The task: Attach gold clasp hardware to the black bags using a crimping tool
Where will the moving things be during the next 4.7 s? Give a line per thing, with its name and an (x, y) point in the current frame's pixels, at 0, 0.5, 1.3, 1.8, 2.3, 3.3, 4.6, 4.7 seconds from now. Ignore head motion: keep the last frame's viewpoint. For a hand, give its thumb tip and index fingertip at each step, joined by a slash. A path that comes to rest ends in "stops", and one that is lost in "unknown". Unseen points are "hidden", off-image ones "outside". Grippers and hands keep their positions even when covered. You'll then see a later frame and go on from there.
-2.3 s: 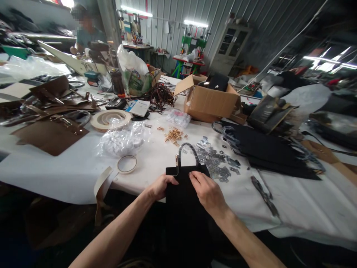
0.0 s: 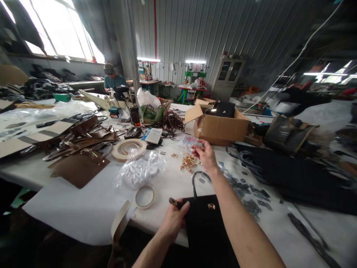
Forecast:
black bag panel with handle: (208, 234) (227, 252) (230, 261) (231, 266) (230, 266) (199, 222) (202, 236) (203, 239)
small gold clasp piece: (195, 148) (223, 211) (218, 216) (219, 224) (217, 216) (179, 209) hidden hidden
small gold clasp piece: hidden hidden hidden hidden hidden (182, 167) (214, 203) (213, 203)
left hand: (191, 202)/(191, 203) (202, 198)/(203, 201) (210, 207)/(211, 205) (213, 211)/(214, 207) (211, 213)/(216, 204) (177, 200)/(177, 203) (204, 196)/(208, 196) (205, 196)/(205, 195)
right hand: (194, 144)/(193, 143) (228, 212)/(224, 204) (219, 224)/(216, 212) (219, 227)/(214, 216) (213, 222)/(214, 215) (184, 165)/(181, 166) (216, 205)/(214, 202) (216, 204)/(215, 202)

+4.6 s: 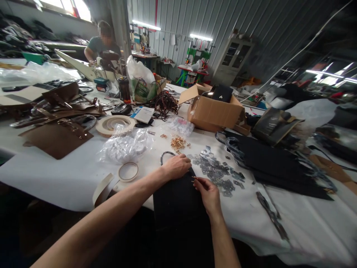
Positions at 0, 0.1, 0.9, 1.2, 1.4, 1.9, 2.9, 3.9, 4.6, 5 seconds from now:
black bag panel with handle: (178, 205) (179, 207) (179, 206) (178, 205) (178, 205) (180, 204) (196, 240) (185, 218) (182, 217) (181, 211)
small gold clasp piece: (194, 179) (193, 179) (192, 173) (191, 172) (192, 172) hidden hidden hidden hidden hidden
left hand: (185, 172)/(189, 173) (186, 173)/(187, 172) (185, 164)/(181, 163) (188, 167)/(179, 169) (187, 167)/(181, 171) (192, 166)/(185, 171) (184, 175)/(188, 193) (176, 196)/(180, 183) (175, 192)/(178, 184) (174, 189)/(178, 183)
right hand: (195, 180)/(194, 179) (195, 180)/(195, 178) (193, 174)/(192, 172) stops

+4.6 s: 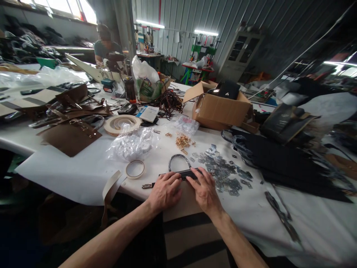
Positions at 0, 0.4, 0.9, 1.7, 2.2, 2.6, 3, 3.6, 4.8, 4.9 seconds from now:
black bag panel with handle: (189, 214) (187, 208) (192, 202) (192, 215) (190, 215) (191, 214) (188, 214) (190, 214) (193, 202) (193, 202)
silver backing plate: hidden hidden hidden (189, 176) (183, 176) (182, 178) (182, 178) (181, 178) (184, 177) (185, 177)
right hand: (196, 185)/(186, 177) (197, 185)/(188, 176) (226, 163)/(226, 162) (190, 177)/(190, 176) (185, 177)/(184, 178) (186, 176)/(184, 178) (188, 180)/(183, 181) (185, 175)/(182, 178) (234, 158)/(228, 155) (231, 157)/(226, 155)

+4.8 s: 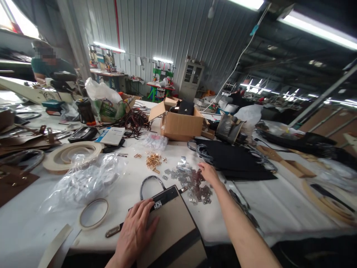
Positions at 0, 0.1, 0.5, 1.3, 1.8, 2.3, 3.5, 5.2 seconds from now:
black bag panel with handle: (169, 232) (169, 232) (172, 234) (170, 252) (170, 254) (170, 253) (170, 251) (170, 258)
silver backing plate: hidden hidden (188, 169) (182, 194) (178, 200) (175, 199) (173, 199) (172, 201)
left hand: (155, 217)/(155, 203) (155, 217)/(155, 203) (155, 216)/(156, 203) (176, 202)/(173, 200) (175, 204)/(173, 202) (175, 203)/(173, 201) (177, 208)/(173, 196) (142, 230)/(139, 215)
right hand: (201, 167)/(196, 166) (198, 167)/(195, 166) (188, 170)/(189, 171) (183, 196)/(183, 194) (178, 200)/(178, 201) (177, 198)/(178, 199) (190, 190)/(190, 188) (204, 185)/(205, 182)

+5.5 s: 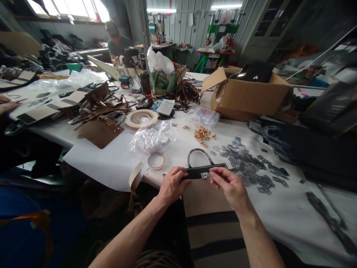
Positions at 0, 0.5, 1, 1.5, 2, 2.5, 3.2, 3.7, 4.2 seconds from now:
silver backing plate: (210, 172) (185, 177) (184, 177) (183, 176) (190, 176) stops
long metal crimping tool: (330, 222) (330, 222) (330, 222) (330, 222) (330, 222) (346, 204) (253, 181) (246, 174) (233, 157)
left hand: (190, 181)/(190, 176) (191, 183)/(188, 174) (191, 182)/(188, 173) (191, 183)/(188, 173) (223, 193)/(226, 179) (227, 192)/(225, 178) (226, 191)/(224, 178) (225, 191)/(223, 182) (225, 191)/(222, 182)
right hand: (212, 173)/(210, 171) (189, 175)/(188, 177) (188, 174)/(187, 176) (188, 173)/(187, 167) outside (340, 208)/(342, 210) (262, 168)/(255, 183) (244, 162)/(243, 177) (226, 149)/(231, 163)

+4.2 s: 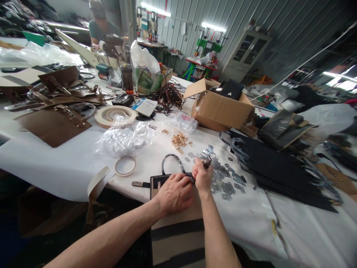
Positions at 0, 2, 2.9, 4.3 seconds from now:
long metal crimping tool: (203, 166) hidden (200, 196) hidden
left hand: (193, 199)/(191, 190) (192, 202)/(191, 189) (175, 186)/(177, 181) (176, 188)/(177, 186)

